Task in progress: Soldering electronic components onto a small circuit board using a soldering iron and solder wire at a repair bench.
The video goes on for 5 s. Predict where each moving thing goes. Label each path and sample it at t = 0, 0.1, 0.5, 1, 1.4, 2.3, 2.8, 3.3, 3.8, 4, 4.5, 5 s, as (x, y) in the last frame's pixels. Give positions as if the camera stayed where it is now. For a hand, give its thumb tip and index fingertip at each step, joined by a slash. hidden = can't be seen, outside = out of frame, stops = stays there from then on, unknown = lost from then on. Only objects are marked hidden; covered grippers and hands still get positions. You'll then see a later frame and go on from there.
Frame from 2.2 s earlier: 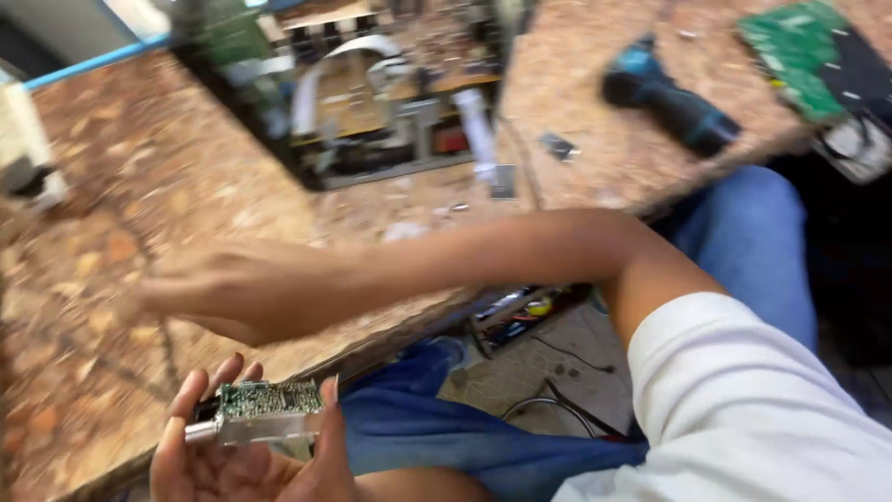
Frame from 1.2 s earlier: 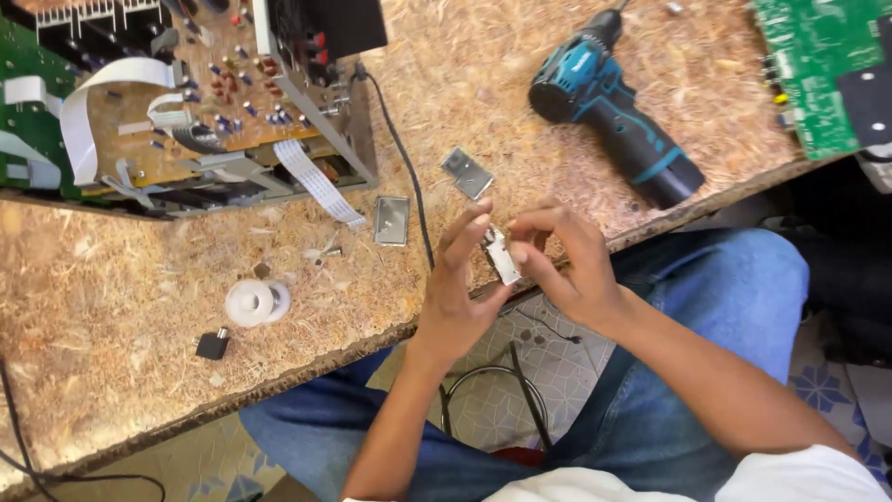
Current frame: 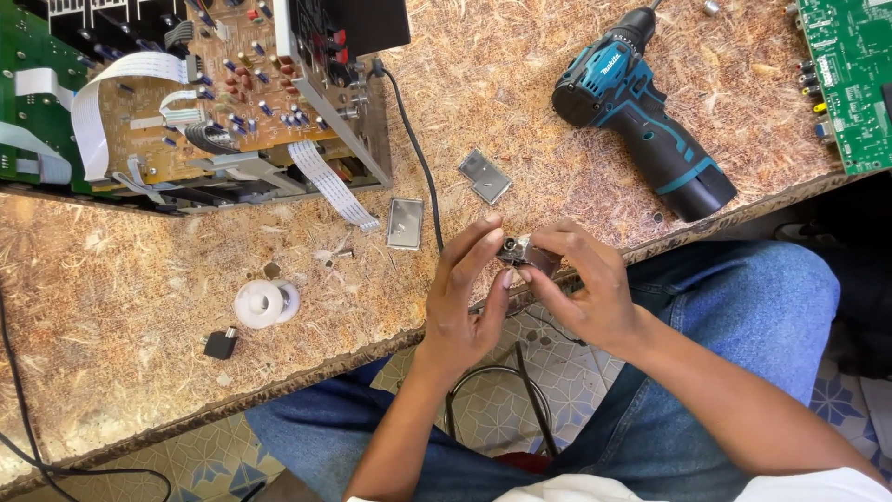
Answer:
small metal-cased tuner circuit module: (521, 254) (522, 257) (518, 259) (521, 256) (516, 255) (505, 250) (504, 252) (504, 254) (503, 255) (504, 255) (503, 246) (526, 248)
left hand: (505, 271)/(505, 237) (504, 270)/(502, 241) (501, 269)/(485, 236) (513, 277)/(492, 220) (528, 280)/(502, 218) (510, 278)/(494, 213) (509, 278)/(492, 214) (508, 280)/(491, 216) (506, 285)/(493, 217) (506, 285)/(493, 216) (508, 273)/(477, 214) (541, 284)/(511, 225)
right hand: (524, 270)/(525, 241) (519, 273)/(519, 243) (517, 274)/(514, 244) (523, 271)/(524, 240) (510, 275)/(523, 247) (509, 283)/(513, 253) (508, 284)/(513, 256) (506, 284)/(511, 254) (505, 285)/(510, 258) (505, 285)/(512, 257) (512, 279)/(518, 247) (532, 267)/(536, 232)

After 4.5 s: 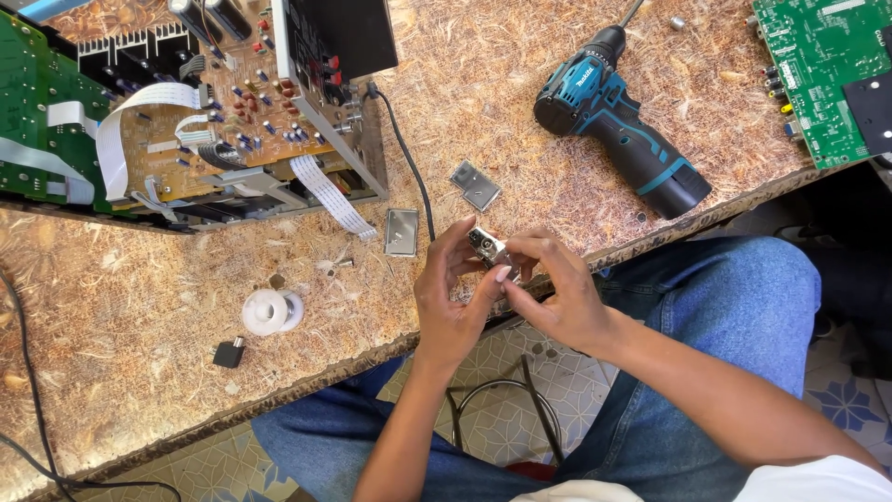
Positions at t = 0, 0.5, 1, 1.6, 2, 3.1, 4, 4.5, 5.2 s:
small metal-cased tuner circuit module: (491, 248) (511, 248) (507, 261) (508, 266) (504, 268) (277, 384) outside outside outside
left hand: (497, 273)/(465, 219) (528, 282)/(493, 224) (524, 279)/(494, 235) (524, 283)/(499, 236) (523, 282)/(499, 235) (322, 372)/(216, 371) outside outside outside
right hand: (502, 280)/(505, 249) (519, 266)/(521, 233) (509, 279)/(512, 249) (510, 280)/(512, 250) (511, 279)/(509, 250) (459, 323)/(442, 292) outside unknown

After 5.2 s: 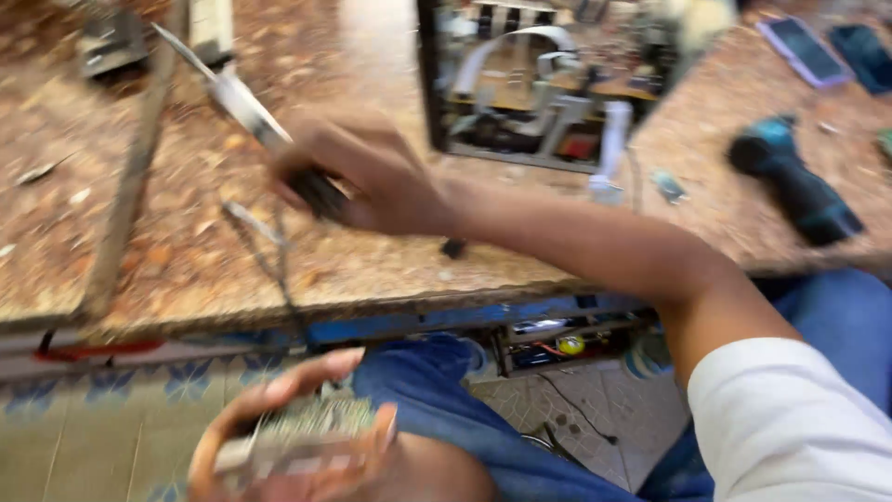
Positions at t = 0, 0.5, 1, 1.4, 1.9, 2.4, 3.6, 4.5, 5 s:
small metal-cased tuner circuit module: (307, 436) (442, 319) (477, 183) (480, 176) (495, 168) (497, 168) (617, 188) (709, 239) (698, 244)
corded soldering iron: (258, 121) (820, 229) (761, 202) (673, 194) (643, 180) (641, 181) (882, 173) outside outside
left hand: (378, 403)/(232, 426) (482, 311)/(385, 303) (511, 194)/(441, 172) (509, 182)/(450, 157) (523, 179)/(465, 147) (526, 178)/(466, 149) (637, 205)/(593, 160) (716, 275)/(715, 204) (701, 276)/(705, 208)
right hand: (274, 177)/(277, 174) (794, 305)/(740, 264) (775, 251)/(748, 253) (692, 226)/(681, 229) (647, 226)/(632, 219) (638, 230)/(629, 219) (828, 233)/(795, 227) outside outside

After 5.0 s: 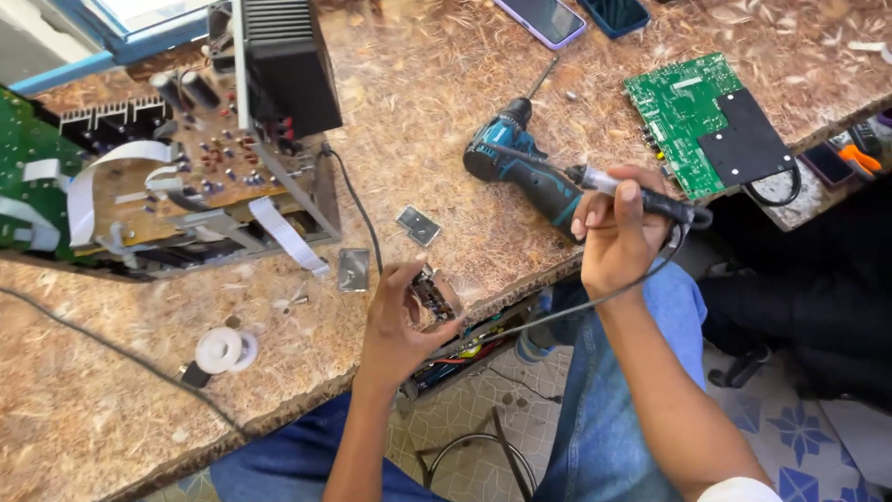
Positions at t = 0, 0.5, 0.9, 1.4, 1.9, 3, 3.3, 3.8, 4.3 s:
small metal-cased tuner circuit module: (435, 294) (459, 309) (463, 308) (453, 300) (434, 290) (425, 286) (430, 284) (441, 288) (442, 288)
corded soldering iron: (606, 184) (591, 216) (594, 217) (562, 228) (567, 237) (582, 252) (570, 254) (570, 245) (564, 243)
left hand: (457, 320)/(420, 261) (472, 328)/(452, 277) (476, 327)/(455, 277) (470, 319)/(442, 270) (456, 311)/(414, 260) (447, 308)/(409, 253) (453, 309)/(418, 255) (456, 306)/(430, 261) (455, 305)/(433, 261)
right hand: (630, 186)/(617, 171) (597, 248)/(598, 222) (595, 251)/(599, 223) (570, 257)/(565, 229) (586, 263)/(576, 235) (627, 271)/(597, 243) (616, 264)/(585, 246) (613, 238)/(579, 238) (602, 235)/(576, 238)

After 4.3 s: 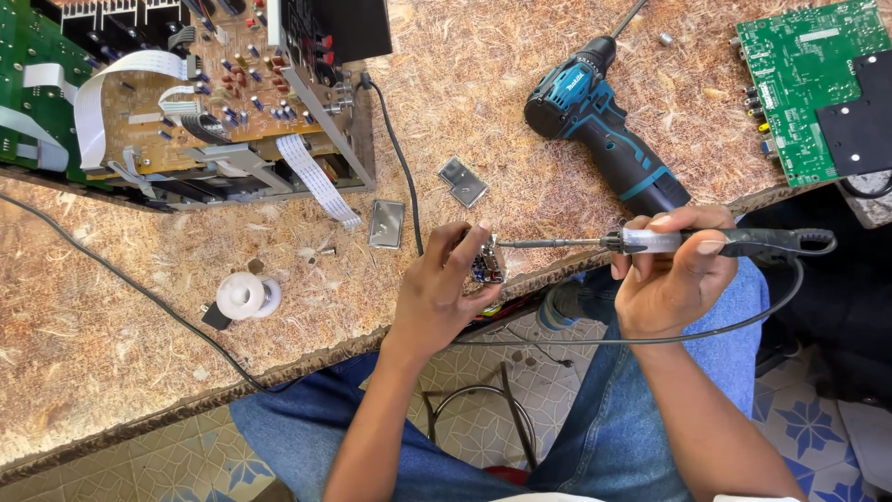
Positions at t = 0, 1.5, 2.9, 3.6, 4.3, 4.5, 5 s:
corded soldering iron: (654, 241) (647, 236) (641, 266) (640, 264) (639, 261) (640, 259) (650, 256)
right hand: (714, 243)/(666, 235) (695, 238)/(655, 232) (677, 278)/(659, 262) (677, 273)/(653, 260) (679, 265)/(652, 256) (678, 261)/(654, 253) (693, 252)/(665, 250)

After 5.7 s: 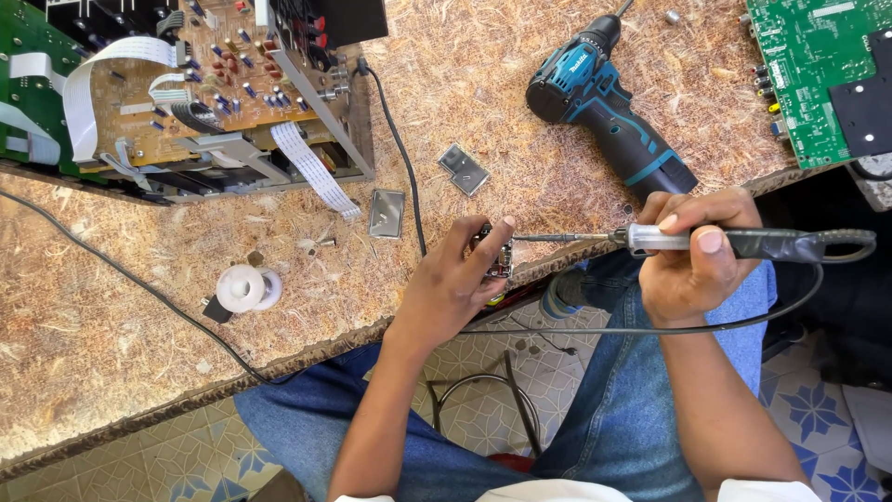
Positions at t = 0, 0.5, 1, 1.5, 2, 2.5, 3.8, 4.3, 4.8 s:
small metal-cased tuner circuit module: (496, 255) (496, 254) (497, 254) (497, 255) (499, 258) (498, 276) (526, 381) (507, 312) (490, 281)
corded soldering iron: (661, 238) (660, 239) (661, 239) (661, 238) (664, 238) (717, 228) (714, 220) (714, 220) (703, 230)
left hand: (501, 273)/(505, 231) (501, 274)/(505, 230) (501, 275)/(505, 232) (501, 271)/(507, 231) (500, 272)/(509, 231) (512, 306)/(495, 239) (517, 414)/(522, 338) (515, 344)/(499, 278) (499, 312)/(492, 253)
right hand: (704, 230)/(678, 231) (702, 230)/(678, 230) (703, 228)/(677, 229) (703, 228)/(677, 229) (707, 228)/(679, 229) (781, 232)/(740, 220) (775, 224)/(734, 212) (780, 223)/(737, 210) (773, 208)/(716, 215)

